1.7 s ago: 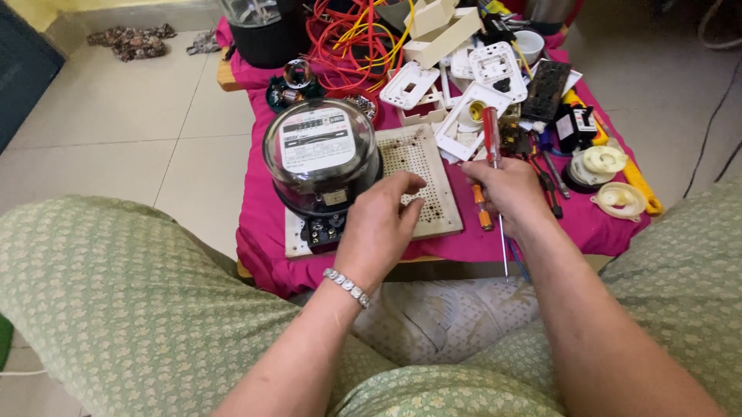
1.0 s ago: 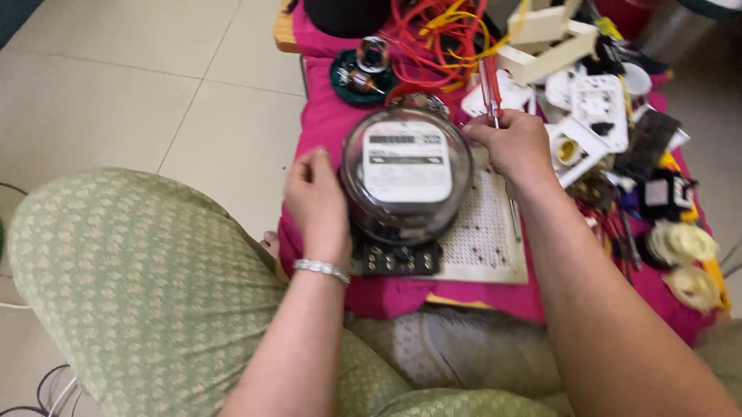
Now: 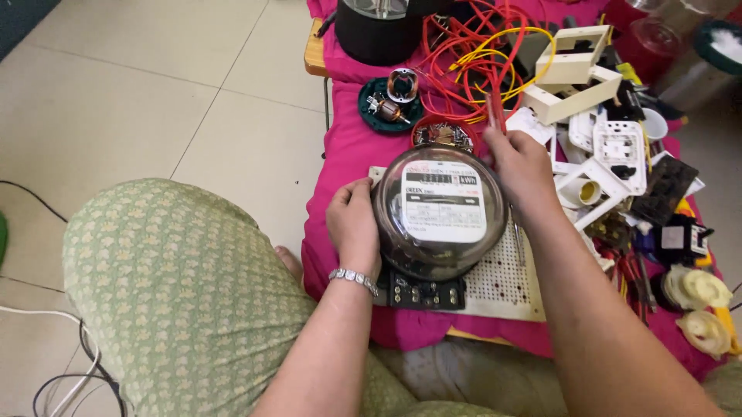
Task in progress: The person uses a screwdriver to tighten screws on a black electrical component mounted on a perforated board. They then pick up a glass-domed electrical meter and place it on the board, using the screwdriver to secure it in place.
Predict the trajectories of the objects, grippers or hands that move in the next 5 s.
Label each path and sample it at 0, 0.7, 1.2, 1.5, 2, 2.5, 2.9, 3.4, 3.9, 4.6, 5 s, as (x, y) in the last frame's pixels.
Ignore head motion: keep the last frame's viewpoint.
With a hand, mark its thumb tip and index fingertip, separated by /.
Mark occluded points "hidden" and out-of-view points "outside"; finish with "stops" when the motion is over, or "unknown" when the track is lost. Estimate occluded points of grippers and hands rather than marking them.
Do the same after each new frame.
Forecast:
red-handled screwdriver: (506, 168) (503, 200) (447, 213) (424, 224) (429, 226) (418, 228) (425, 238) (393, 255) (406, 226) (427, 242) (415, 240)
left hand: (369, 182)/(373, 182) (369, 202)/(364, 189) (362, 233)/(361, 222) (370, 247)/(370, 234) (365, 277)/(375, 259) (377, 279)/(386, 268) (371, 283)/(380, 279) (371, 280)/(374, 281) (371, 284)/(376, 283) (373, 281)/(377, 284) (373, 281)/(377, 275)
right hand: (486, 134)/(484, 149) (480, 200)/(486, 180) (430, 213)/(440, 183) (405, 229)/(415, 201) (414, 225)/(423, 199) (398, 233)/(402, 204) (411, 192)/(424, 160) (362, 181)/(385, 260) (371, 211)/(414, 189) (401, 212)/(439, 192) (406, 235)/(416, 144)

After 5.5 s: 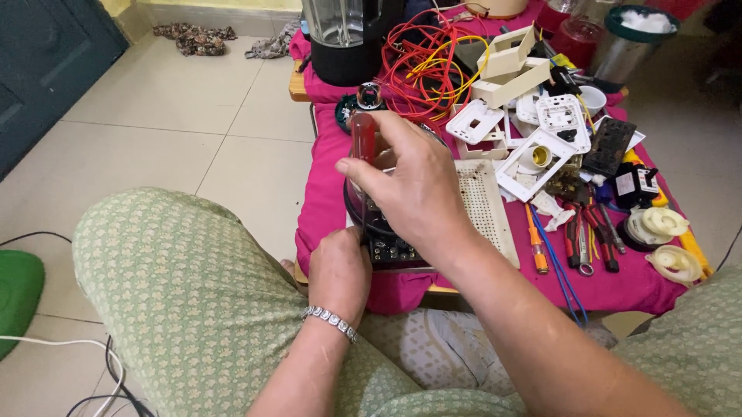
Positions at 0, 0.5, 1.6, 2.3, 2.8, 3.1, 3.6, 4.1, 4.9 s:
red-handled screwdriver: (364, 169) (374, 169) (375, 177) (379, 170) (372, 172) (376, 176) (383, 177) (373, 186) (361, 175)
right hand: (348, 168)/(352, 129) (359, 170)/(365, 158) (348, 171)/(360, 147) (365, 173)/(374, 143) (366, 175)/(369, 152) (354, 173)/(372, 169) (371, 175)/(364, 135) (362, 193)/(350, 110) (333, 156)/(323, 133)

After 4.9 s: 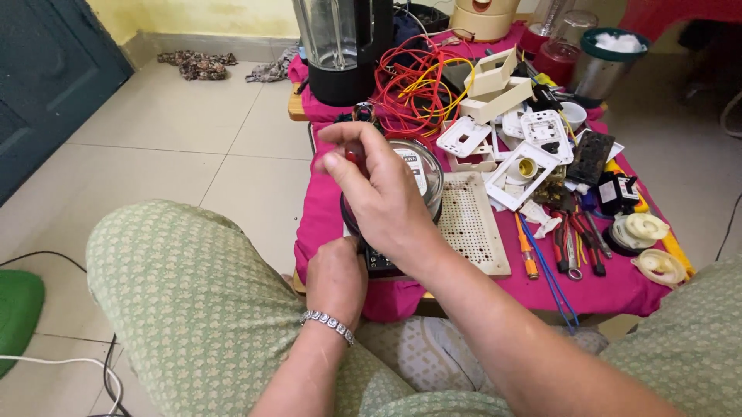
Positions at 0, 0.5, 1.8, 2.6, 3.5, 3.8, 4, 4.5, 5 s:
red-handled screwdriver: (358, 180) (354, 173) (348, 178) (366, 175) (360, 176) (340, 180) (346, 179) (331, 184) (333, 179)
right hand: (333, 162)/(322, 142) (322, 142)/(324, 124) (340, 160)/(340, 117) (325, 167)/(359, 152) (338, 178)/(346, 172) (330, 186)/(332, 177) (333, 187)/(357, 178) (325, 192)/(321, 184) (330, 185)/(338, 174)

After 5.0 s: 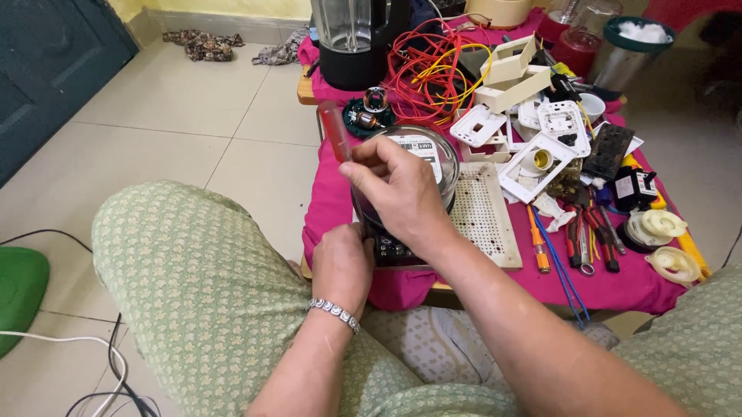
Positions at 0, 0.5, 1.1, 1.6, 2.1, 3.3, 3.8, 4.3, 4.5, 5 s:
red-handled screwdriver: (345, 164) (356, 169) (354, 164) (365, 158) (381, 158) (370, 158) (375, 156) (409, 142) (435, 154) (489, 159)
left hand: (369, 240)/(368, 244) (366, 241)/(369, 242) (367, 242)/(369, 243) (365, 245)/(369, 242) (365, 247)/(369, 245) (368, 247)/(371, 245) (368, 248)/(364, 243) (367, 237)/(363, 237) (366, 229)/(361, 229) (343, 194)/(345, 189)
right hand: (342, 170)/(351, 159) (338, 172)/(333, 164) (341, 169)/(336, 148) (365, 159)/(363, 109) (373, 160)/(366, 114) (349, 167)/(361, 121) (371, 164)/(359, 116) (396, 130)/(400, 109) (447, 121)/(451, 120) (511, 141)/(507, 154)

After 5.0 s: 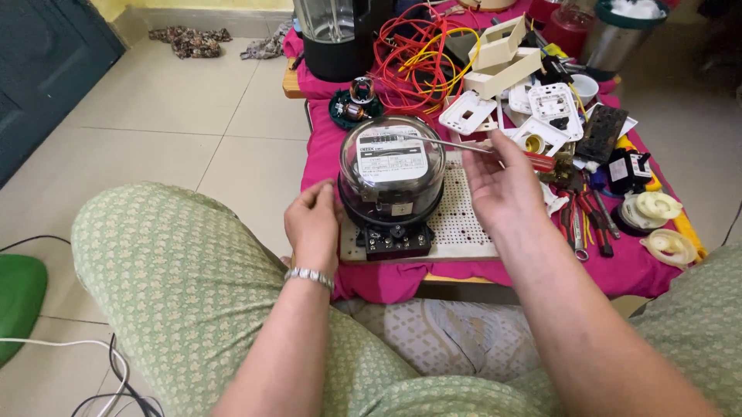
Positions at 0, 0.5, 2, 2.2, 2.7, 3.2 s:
red-handled screwdriver: (478, 149) (491, 153) (510, 162) (517, 172) (554, 206) (541, 208)
left hand: (329, 190)/(332, 184) (336, 148)/(332, 147) (354, 125)/(359, 135) (342, 141)/(345, 156) (341, 135)/(353, 136) (358, 142)/(352, 134)
right hand: (500, 129)/(497, 143) (526, 140)/(517, 160) (555, 151)/(543, 168) (559, 162)/(548, 178) (588, 168)/(573, 178) (574, 168)/(556, 181)

